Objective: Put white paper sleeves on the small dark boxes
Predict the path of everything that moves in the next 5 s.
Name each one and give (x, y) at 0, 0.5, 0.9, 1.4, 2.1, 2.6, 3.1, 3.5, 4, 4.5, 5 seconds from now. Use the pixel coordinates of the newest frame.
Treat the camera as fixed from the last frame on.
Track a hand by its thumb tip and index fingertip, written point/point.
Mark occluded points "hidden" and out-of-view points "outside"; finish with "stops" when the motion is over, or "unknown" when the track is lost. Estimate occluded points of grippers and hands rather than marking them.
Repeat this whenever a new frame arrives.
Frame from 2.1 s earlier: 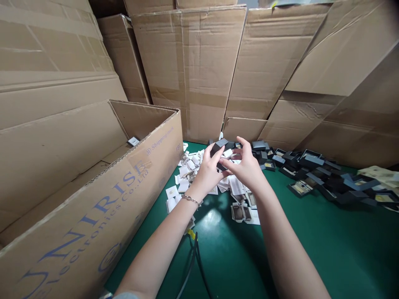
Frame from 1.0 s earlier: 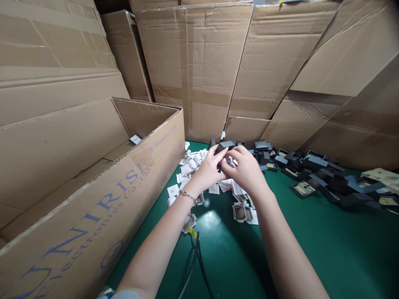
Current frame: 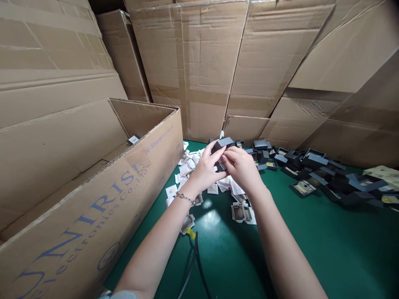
white paper sleeve: hidden (224, 161) (218, 155) (222, 154) (223, 155) (224, 156) (222, 159) (220, 154) (223, 158) (218, 154) (220, 160)
left hand: (227, 171)/(228, 146) (228, 173)/(232, 152) (219, 167)/(220, 151) (222, 156)/(218, 142) (224, 155)/(225, 139) (225, 157)/(228, 145) (221, 154)/(220, 143) (220, 152)/(219, 141) (221, 155)/(223, 141) (218, 151)/(218, 143) (221, 152)/(220, 146)
right hand: (224, 156)/(220, 160) (230, 157)/(225, 153) (225, 157)/(220, 151) (223, 154)/(217, 153) (221, 154)/(215, 151) (222, 152)/(220, 155) (223, 149)/(225, 145) (222, 153)/(220, 151) (225, 153)/(224, 157) (222, 149)/(220, 147) (221, 150)/(222, 150)

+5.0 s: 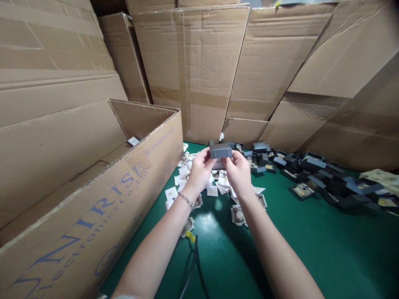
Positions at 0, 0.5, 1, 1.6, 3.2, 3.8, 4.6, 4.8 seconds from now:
small dark hinged box: (220, 154) (222, 156) (217, 154) (220, 163) (395, 266) stops
white paper sleeve: (219, 163) (221, 158) (217, 155) (219, 158) (398, 264) stops
small dark hinged box: hidden hidden hidden hidden (354, 204) (292, 183) (225, 162) (220, 156)
left hand: (221, 155)/(219, 149) (224, 159)/(221, 149) (218, 156)/(217, 159) (221, 163)/(222, 169) (201, 174)/(203, 164) (209, 174)/(211, 165) (234, 180)/(222, 153) (227, 170)/(213, 149)
right hand: (221, 152)/(222, 153) (220, 159)/(219, 152) (218, 160)/(216, 154) (223, 155)/(222, 151) (349, 208)/(360, 201) (297, 174)/(299, 175) (234, 155)/(234, 152) (238, 161)/(238, 164)

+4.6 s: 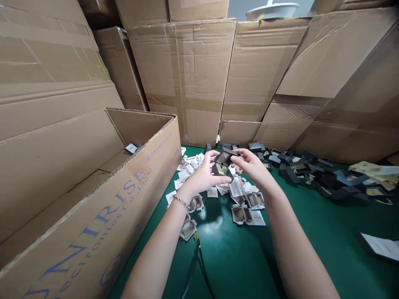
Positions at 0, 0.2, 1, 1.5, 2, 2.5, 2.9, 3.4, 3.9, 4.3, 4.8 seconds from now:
small dark hinged box: (223, 164) (218, 158) (209, 150) (217, 152) (220, 151) (216, 151) (221, 156) (227, 162) (216, 156) (218, 153) (222, 155)
white paper sleeve: hidden (233, 167) (231, 169) (234, 156) (230, 161) (234, 153) (241, 159) (228, 167) (218, 155) (222, 164) (228, 161)
left hand: (232, 180)/(219, 155) (226, 170)/(210, 151) (218, 163)/(203, 155) (220, 165)/(210, 157) (219, 164)/(218, 152) (218, 163)/(215, 149) (228, 174)/(223, 150) (226, 163)/(229, 162) (216, 155)/(218, 157) (219, 164)/(222, 153) (230, 170)/(224, 149)
right hand: (231, 156)/(230, 153) (236, 162)/(235, 164) (238, 172)/(237, 175) (239, 158)/(241, 160) (229, 159)/(230, 162) (240, 155)/(243, 156) (249, 153)/(248, 151) (236, 162)/(226, 162) (224, 162)/(227, 157) (228, 166)/(224, 165) (229, 163)/(226, 161)

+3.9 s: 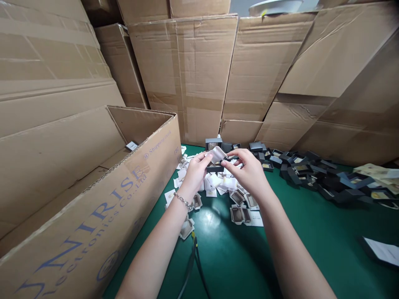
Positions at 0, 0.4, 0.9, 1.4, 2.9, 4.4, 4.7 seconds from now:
small dark hinged box: (214, 155) (217, 152) (221, 154) (222, 156) (224, 160) (232, 162) (233, 162)
white paper sleeve: (216, 154) (220, 163) (226, 161) (222, 164) (222, 167) (228, 168) (230, 170)
left hand: (215, 154)/(216, 157) (218, 164)/(221, 152) (228, 170)/(223, 148) (229, 171)/(224, 152) (232, 180)/(218, 145) (241, 188)/(225, 145) (242, 190)/(225, 147)
right hand: (222, 161)/(226, 157) (227, 165)/(222, 165) (228, 163)/(224, 161) (228, 167)/(221, 163) (226, 170)/(225, 169) (226, 160)/(227, 150) unknown

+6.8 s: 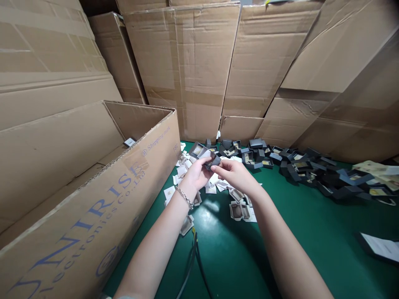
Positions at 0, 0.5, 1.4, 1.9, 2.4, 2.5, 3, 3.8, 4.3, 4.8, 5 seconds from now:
small dark hinged box: (205, 157) (201, 156) (200, 155) (199, 154) (204, 156) (205, 156) (213, 161) (218, 163) (219, 165) (214, 162) (214, 162)
white paper sleeve: hidden hidden (205, 226) (207, 201) (240, 153) (239, 151) (228, 152) (227, 154) (219, 158) (212, 158) (212, 159)
left hand: (211, 158)/(212, 155) (206, 158)/(205, 155) (205, 157)/(204, 154) (204, 156)/(204, 153) (209, 158)/(211, 157) (211, 159)/(212, 157) (221, 163)/(223, 160) (222, 163)/(224, 161) (223, 168)/(226, 162) (222, 165)/(221, 156) (217, 165)/(216, 153)
right hand: (212, 167)/(220, 176) (217, 193)/(214, 189) (208, 218)/(203, 204) (213, 202)/(209, 192) (234, 152)/(232, 155) (240, 147)/(235, 146) (230, 155)/(227, 146) (232, 152)/(229, 148) (227, 156)/(223, 156) (226, 163)/(218, 163) (226, 164)/(218, 164)

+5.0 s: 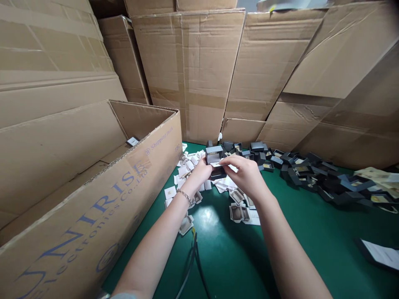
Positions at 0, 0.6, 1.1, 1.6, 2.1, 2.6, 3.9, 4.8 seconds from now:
small dark hinged box: (216, 163) (214, 161) (217, 162) (223, 168) (225, 169) (211, 159) (214, 161) (219, 159)
white paper sleeve: (214, 160) (213, 162) (215, 160) (221, 166) (223, 168) (210, 154) (212, 155) (218, 154)
white folded paper insert: hidden hidden hidden hidden hidden (247, 185) (248, 187) (234, 161)
left hand: (218, 166)/(218, 155) (216, 165)/(219, 154) (220, 168)/(222, 155) (224, 177)/(226, 165) (224, 178)/(227, 165) (214, 165)/(214, 160) (217, 166)/(216, 163) (224, 163)/(219, 155)
right hand: (227, 165)/(219, 166) (223, 164)/(215, 164) (223, 161)/(216, 160) (221, 161)/(221, 154) (222, 162)/(221, 160) (243, 181)/(245, 181) (250, 192)/(252, 190) (241, 165)/(230, 156)

